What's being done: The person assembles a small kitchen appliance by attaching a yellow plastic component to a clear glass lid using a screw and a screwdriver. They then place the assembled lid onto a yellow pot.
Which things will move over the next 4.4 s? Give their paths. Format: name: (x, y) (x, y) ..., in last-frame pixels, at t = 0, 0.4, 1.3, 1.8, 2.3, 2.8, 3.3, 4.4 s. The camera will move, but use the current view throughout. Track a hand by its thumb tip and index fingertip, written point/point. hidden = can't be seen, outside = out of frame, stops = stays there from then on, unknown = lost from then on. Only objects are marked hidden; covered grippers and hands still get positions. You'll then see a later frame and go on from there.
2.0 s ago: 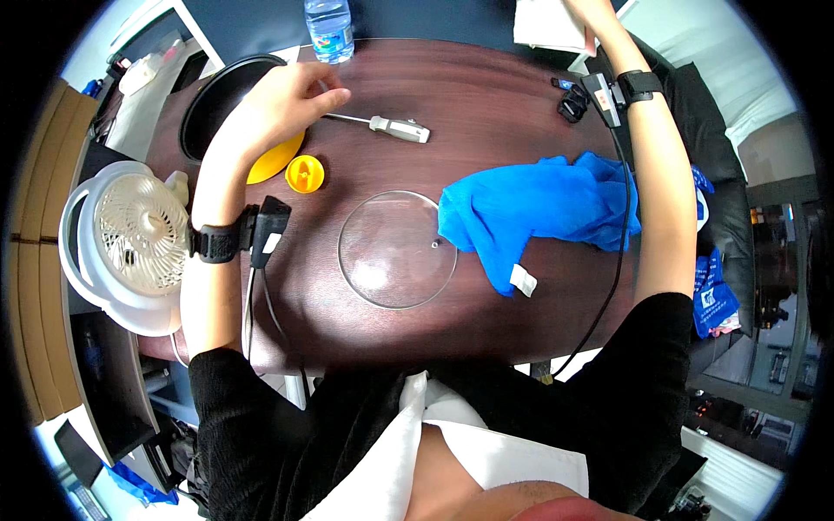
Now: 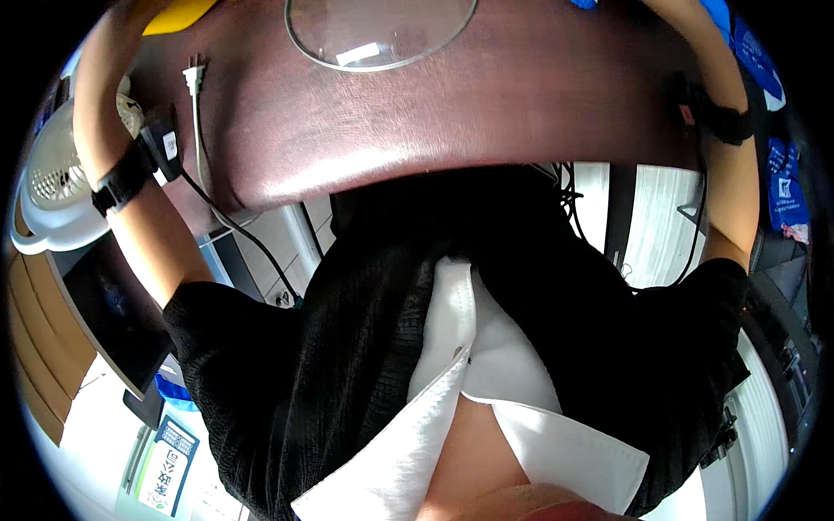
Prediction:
black office chair: (623, 219) (623, 219) (623, 219) (623, 219) (623, 219) (623, 219) (623, 219) (340, 262)

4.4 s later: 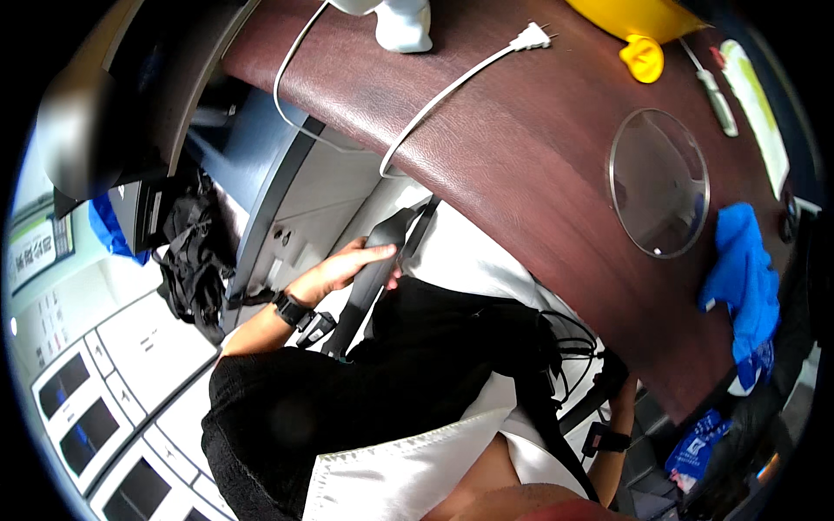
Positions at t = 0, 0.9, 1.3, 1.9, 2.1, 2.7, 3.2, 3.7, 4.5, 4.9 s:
black office chair: (370, 280) (446, 241) (370, 228) (373, 246) (367, 255) (594, 409) (594, 409) (594, 409) (594, 409) (559, 412)
left hand: (390, 248)/(396, 257) (439, 208)/(438, 230) (394, 180)/(399, 212) (428, 174)/(429, 173) (422, 182)/(420, 181) (383, 216)/(376, 205) (681, 100)/(658, 79) (661, 104)/(639, 97) (626, 114)/(590, 110) (641, 125)/(610, 122)
right hand: (631, 360)/(610, 357) (631, 372)/(609, 371) (628, 343)/(608, 344) (619, 353)/(607, 348) (626, 371)/(619, 366) (725, 330)/(723, 339) (722, 131)/(721, 106) (716, 121)/(712, 115) (706, 395)/(694, 415) (603, 381)/(580, 379)

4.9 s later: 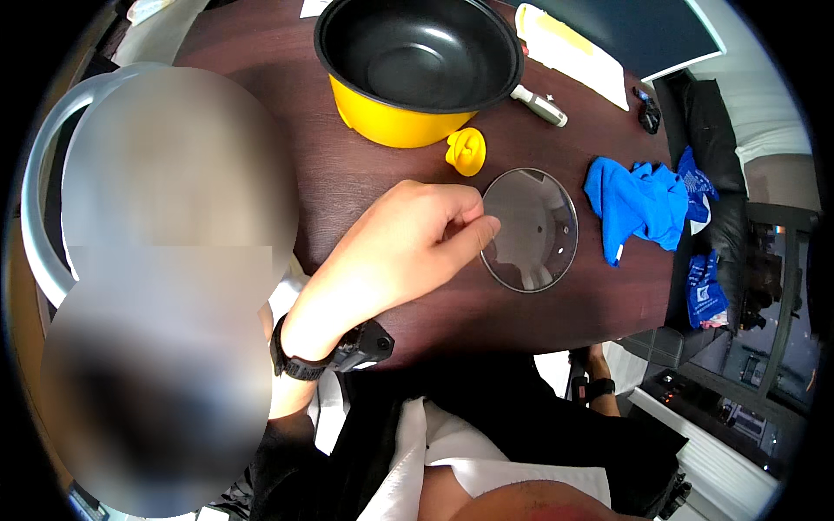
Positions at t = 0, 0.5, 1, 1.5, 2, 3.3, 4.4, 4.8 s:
yellow plastic lid knob: (467, 151) (467, 151) (467, 151) (467, 151) (467, 151) (467, 151) (467, 151) (444, 143)
black office chair: (577, 375) (562, 380) (571, 384) (582, 368) (579, 375) hidden (592, 354) (592, 354)
left hand: (485, 230)/(463, 244) (439, 209)/(424, 228) (446, 226)/(427, 236) (452, 213)/(433, 229) (431, 209)/(417, 231) (431, 204)/(416, 231) (436, 168)/(414, 174) (434, 145)/(410, 168)
right hand: (591, 327)/(573, 339) (574, 326)/(556, 339) (583, 330)/(566, 341) (586, 299)/(571, 310) (580, 315)/(565, 323) (539, 98)/(528, 85) (568, 127)/(567, 133) (556, 132)/(555, 138)

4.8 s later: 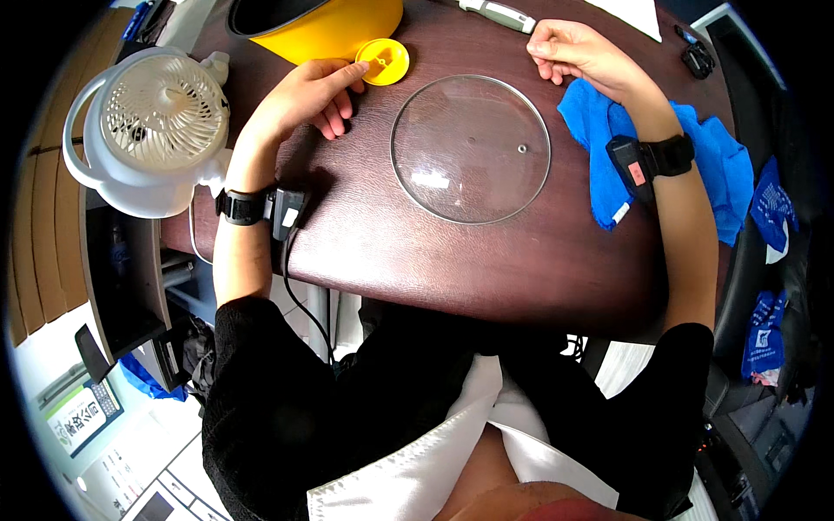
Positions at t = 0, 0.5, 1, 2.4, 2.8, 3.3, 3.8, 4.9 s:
clear glass lid: (470, 148) (470, 148) (470, 148) (476, 146) (475, 142) (412, 41) (380, 34) (401, 41)
yellow plastic lid knob: (383, 61) (375, 69) (380, 77) (445, 146) (443, 140) (438, 12) (438, 12) (429, 44)
left hand: (366, 63)/(358, 89) (358, 74)/(357, 95) (363, 77)/(357, 103) (446, 211)/(464, 111) (438, 205)/(467, 85) (340, 57)/(413, 32) (261, 31)/(393, 27) (262, 35)/(381, 15)
right hand: (531, 45)/(537, 55) (529, 57)/(535, 61) (521, 113)/(542, 85) (509, 116)/(552, 116) (493, 76)/(541, 108) (496, 35)/(499, 29) (482, 5)/outside (426, 8)/(398, 32)

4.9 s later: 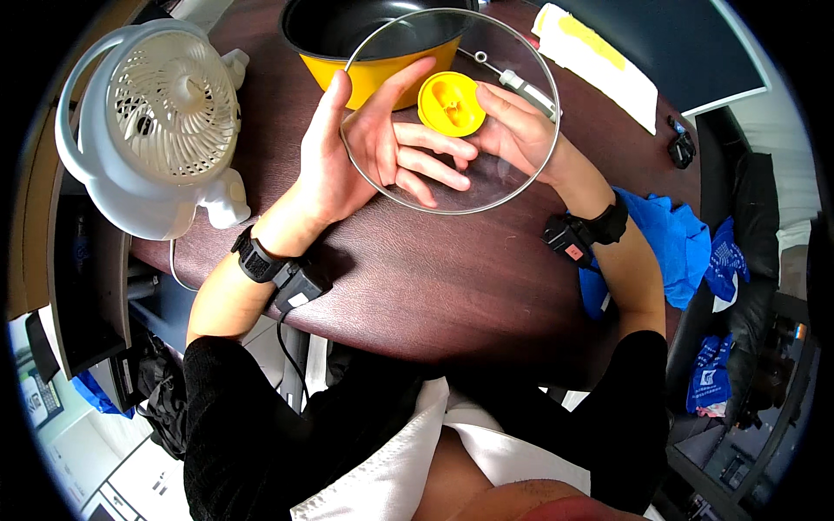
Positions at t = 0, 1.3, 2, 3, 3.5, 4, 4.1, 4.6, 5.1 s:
clear glass lid: (450, 111) (458, 131) (463, 142) (464, 148) (449, 132) (461, 139) stops
yellow plastic lid knob: (451, 104) (458, 126) (463, 141) (466, 145) (442, 129) (463, 135) stops
small screw with washer: hidden hidden hidden hidden (530, 150) (588, 135) (599, 134) (455, 155) (456, 150)
left hand: (328, 63)/(438, 77) (326, 76)/(443, 90) (341, 79)/(448, 96) (330, 82)/(448, 107) (316, 73)/(423, 88) (332, 80)/(446, 103) (341, 81)/(449, 103) (356, 91)/(450, 107) (362, 94)/(448, 107)
right hand: (480, 82)/(441, 94) (492, 100)/(458, 113) (501, 125)/(481, 132) (501, 123)/(475, 141) (535, 148)/(532, 145) (584, 134)/(577, 134) (601, 136)/(590, 132) (466, 155)/(462, 145) (467, 157)/(471, 140)

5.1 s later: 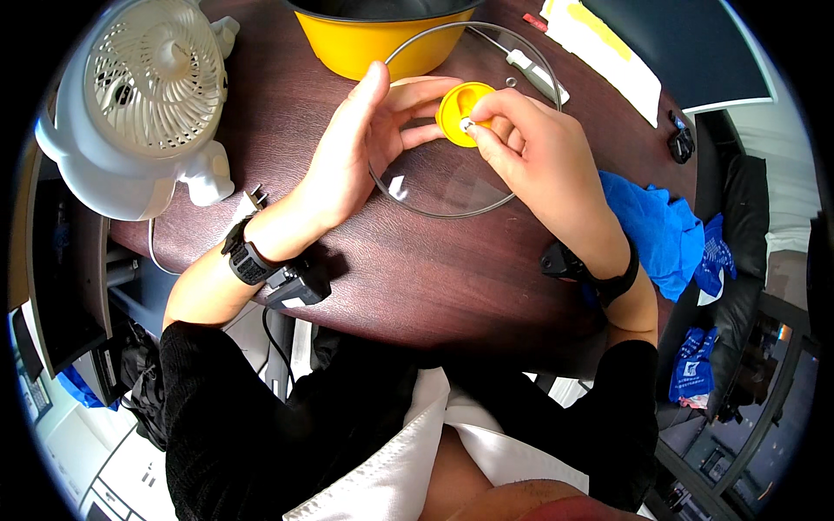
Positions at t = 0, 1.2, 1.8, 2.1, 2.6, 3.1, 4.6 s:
clear glass lid: (463, 119) (457, 124) (459, 131) (459, 131) (460, 135) (457, 136) (453, 132)
left hand: (372, 57)/(460, 80) (369, 58)/(455, 82) (373, 61)/(457, 88) (374, 60)/(456, 90) stops
right hand: (475, 135)/(481, 117) (472, 144)/(482, 127) (476, 140)/(479, 124) (475, 140)/(481, 128) (473, 142)/(479, 128) (535, 125)/(528, 107) (472, 144)/(482, 132)

